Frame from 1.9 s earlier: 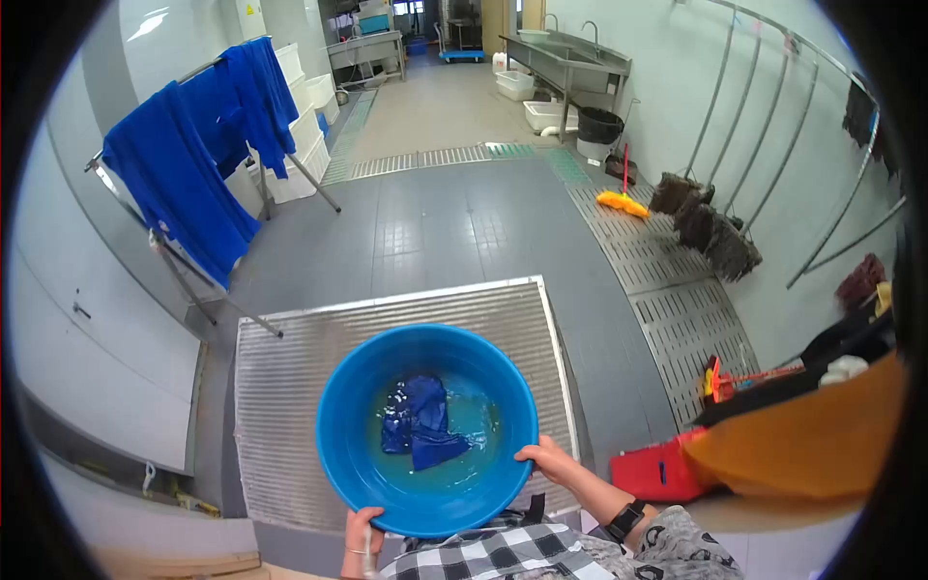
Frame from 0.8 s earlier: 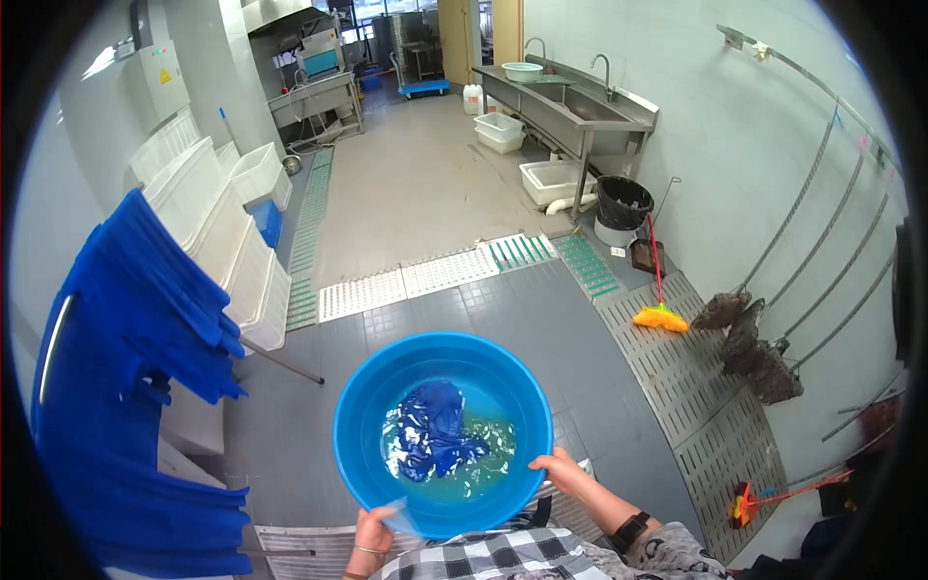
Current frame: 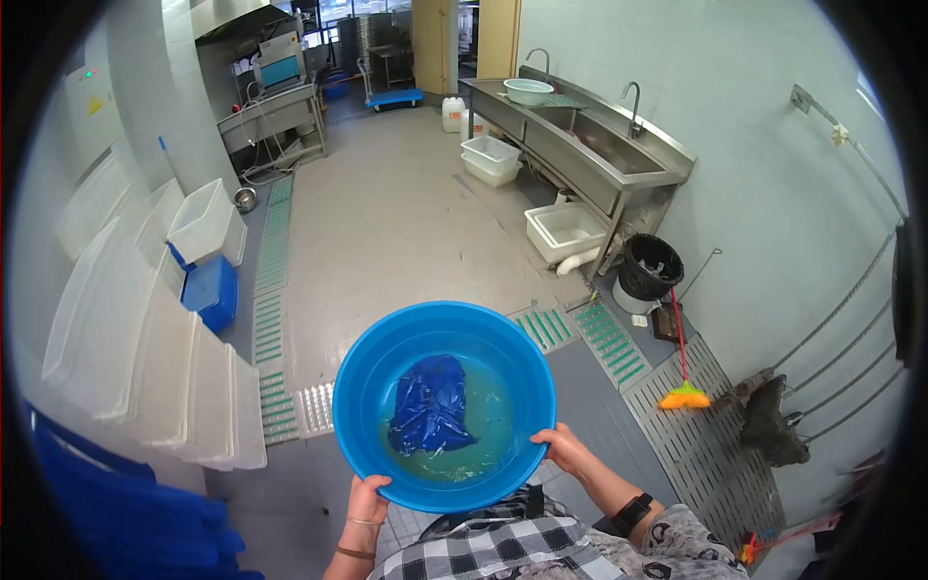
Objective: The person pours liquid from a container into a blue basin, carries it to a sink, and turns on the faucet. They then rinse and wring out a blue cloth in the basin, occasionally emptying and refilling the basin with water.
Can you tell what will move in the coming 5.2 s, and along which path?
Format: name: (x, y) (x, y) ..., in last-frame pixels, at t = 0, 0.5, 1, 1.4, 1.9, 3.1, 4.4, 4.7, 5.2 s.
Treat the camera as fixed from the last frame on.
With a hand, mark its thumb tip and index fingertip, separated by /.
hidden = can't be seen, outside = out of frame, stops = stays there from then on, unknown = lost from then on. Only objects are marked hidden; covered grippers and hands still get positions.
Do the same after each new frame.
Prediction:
blue plastic basin: (444, 406) (405, 241) (403, 161) (413, 129) (411, 105) (406, 96) (423, 103) (422, 105) (415, 107)
left hand: (388, 480)/(384, 456) (361, 290)/(359, 281) (366, 179)/(368, 179) (383, 144)/(384, 144) (383, 119)/(384, 121) (392, 95)/(392, 98) (412, 98)/(412, 101) (412, 101)/(411, 103) (406, 105)/(405, 107)
right hand: (534, 435)/(529, 436) (468, 253)/(465, 259) (440, 169)/(439, 176) (442, 132)/(442, 137) (433, 100)/(431, 107) (439, 87)/(442, 92) (454, 100)/(453, 103) (454, 102)/(453, 104) (438, 102)/(440, 103)

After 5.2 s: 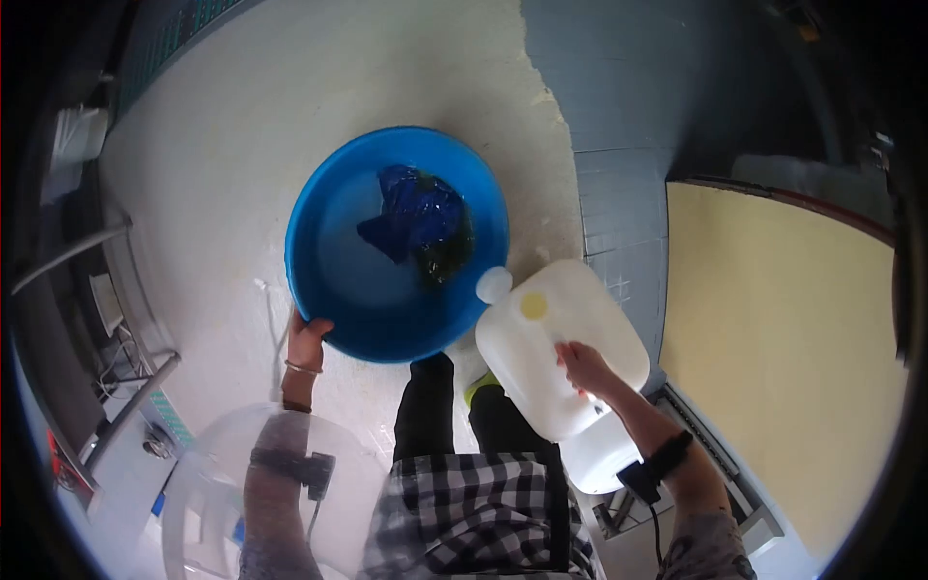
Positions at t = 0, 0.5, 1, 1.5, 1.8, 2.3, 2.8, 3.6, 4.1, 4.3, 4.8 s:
blue plastic basin: (396, 244) (368, 236) (395, 242) (465, 308) (444, 352) (164, 524) hidden hidden (40, 377) (52, 372) (71, 367)
white plastic jerrycan: (560, 348) (507, 307) (547, 344) (595, 381) (596, 383) outside hidden hidden hidden hidden hidden
left hand: (325, 325)/(322, 296) (308, 300)/(303, 269) (317, 306)/(315, 273) (377, 352)/(379, 314) (363, 411)/(360, 371) (224, 564)/(212, 536) unknown
right hand: (558, 345)/(564, 365) (474, 289)/(482, 304) (539, 358)/(552, 369) (609, 405)/(614, 408) (619, 397)/(628, 378) outside/(284, 576) unknown

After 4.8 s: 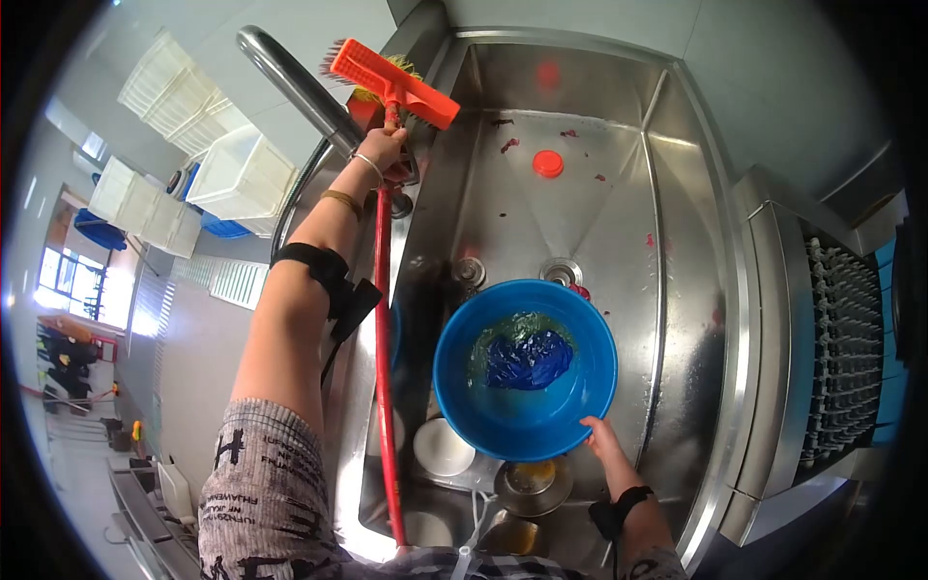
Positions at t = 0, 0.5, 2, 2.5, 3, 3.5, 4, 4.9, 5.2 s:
dark blue cloth: (528, 360) (528, 360) (507, 374) (530, 359) (521, 376) (504, 398) (537, 344) (501, 371) (516, 338)
left hand: (406, 131)/(405, 135) (409, 151)/(414, 146) (472, 491)/(480, 486) outside outside outside outside (489, 438)/(491, 436) (481, 435)/(483, 434)
right hand: (584, 419)/(584, 414) (582, 421)/(583, 412) (535, 384)/(538, 380) (547, 355)/(552, 346) (553, 344)/(554, 332) (545, 350)/(545, 341) (551, 328)/(561, 318) (495, 360)/(494, 358) (559, 351)/(559, 347)

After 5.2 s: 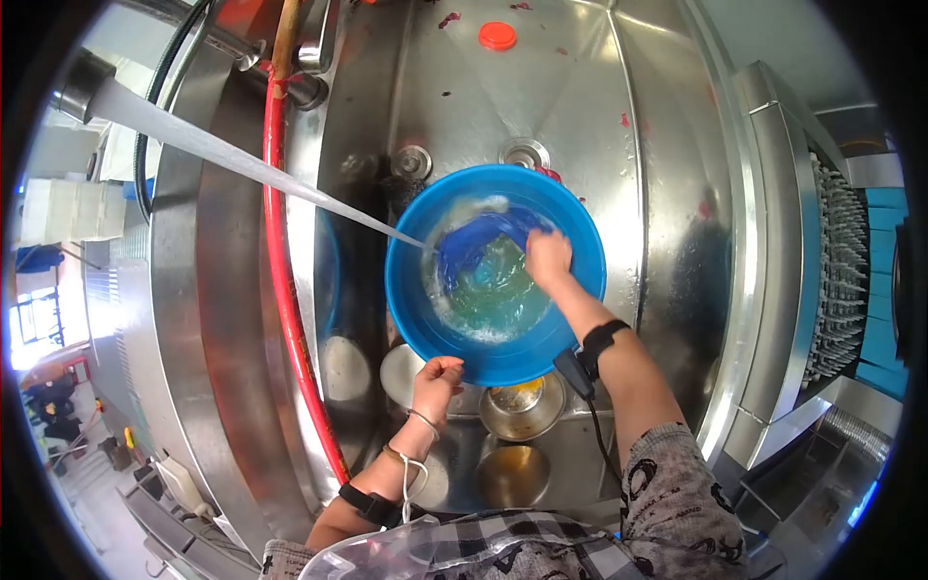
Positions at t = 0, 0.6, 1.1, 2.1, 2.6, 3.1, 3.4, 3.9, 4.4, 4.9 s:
dark blue cloth: (486, 241) (496, 280) (485, 249) (485, 249) (485, 249) (458, 293) (478, 272) (501, 293) (518, 323) (518, 340)
chrome faucet lever: (318, 42) (318, 42) (318, 42) (318, 42) (318, 42) (318, 42) (318, 42) (318, 42) (318, 42) (318, 15)
left hand: (458, 366)/(459, 364) (461, 299)/(453, 295) (451, 312)/(438, 287) (380, 207)/(401, 194) (447, 267)/(437, 238) (444, 277)/(458, 279) (465, 294)/(467, 274) (401, 287)/(384, 273) (273, 164)/(281, 141) (330, 24)/outside
right hand: (535, 249)/(534, 245) (540, 260)/(552, 229) (557, 311)/(567, 280) (394, 202)/(388, 186) (421, 194)/(414, 182) (451, 312)/(462, 304) (480, 258)/(492, 260) (524, 303)/(533, 297) (529, 336)/(544, 331) (533, 355)/(548, 354)

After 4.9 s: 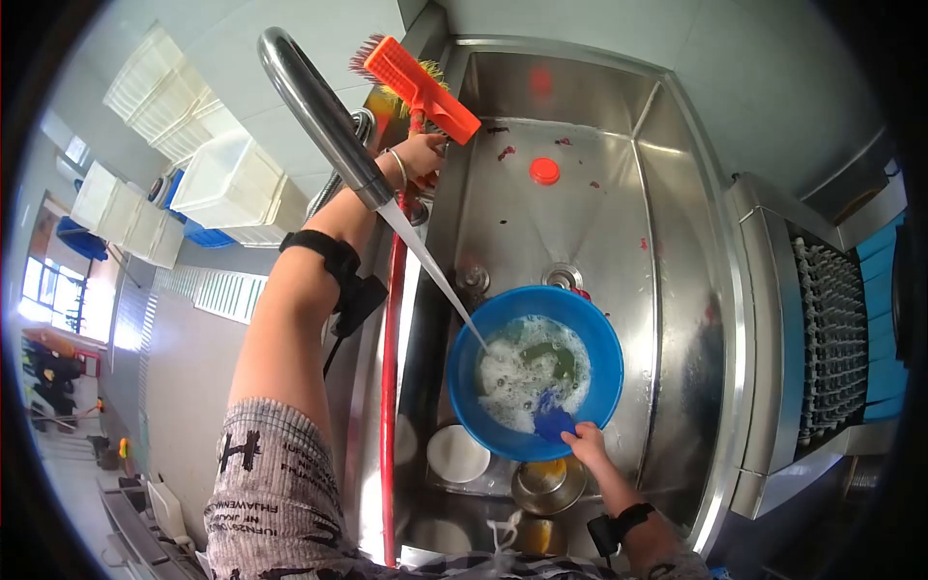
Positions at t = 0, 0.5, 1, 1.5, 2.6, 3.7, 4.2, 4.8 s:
dark blue cloth: (552, 419) (552, 420) (552, 420) (553, 420) (530, 398) (552, 353) (546, 365) (528, 364)
left hand: (443, 165)/(442, 138) (440, 180)/(452, 162) (443, 180)/(451, 156) (451, 170)/(453, 156) (452, 165)/(447, 155) (428, 275)/(431, 264) (516, 361)/(518, 382) (508, 376)/(514, 390)
right hand: (562, 436)/(574, 437) (562, 439)/(571, 437) (561, 439)/(572, 438) (560, 439)/(569, 437) (529, 393)/(535, 396) (561, 371)/(572, 344) (538, 382)/(533, 381) (522, 373)/(531, 367)

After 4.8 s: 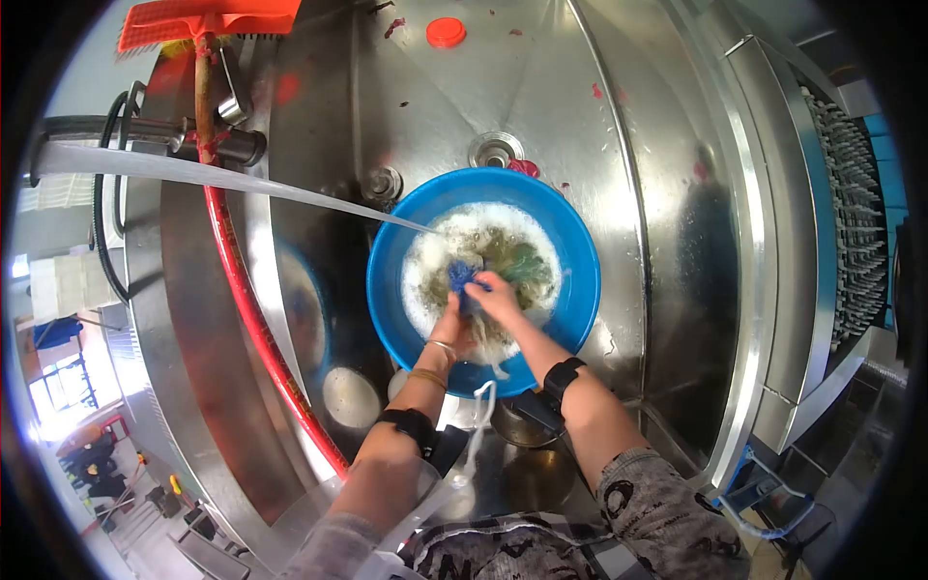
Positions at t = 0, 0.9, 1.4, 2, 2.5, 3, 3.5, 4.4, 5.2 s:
dark blue cloth: (463, 283) (444, 286) (447, 307) (446, 283) (478, 287) (463, 302) (461, 315) (486, 331) (504, 348)
left hand: (454, 294)/(470, 304) (452, 286)/(465, 290) (428, 278)/(462, 290) (443, 286)/(469, 297) (440, 306)/(446, 307) (462, 287)/(470, 284) (452, 310)/(466, 323) (524, 360)/(516, 353) (530, 382)/(526, 383)
right hand: (469, 286)/(480, 274) (441, 295)/(454, 299) (440, 313)/(447, 308) (457, 295)/(462, 291) (526, 257)/(536, 248) (461, 285)/(476, 285) (479, 339)/(470, 321) (466, 318)/(475, 306) (476, 329)/(484, 331)

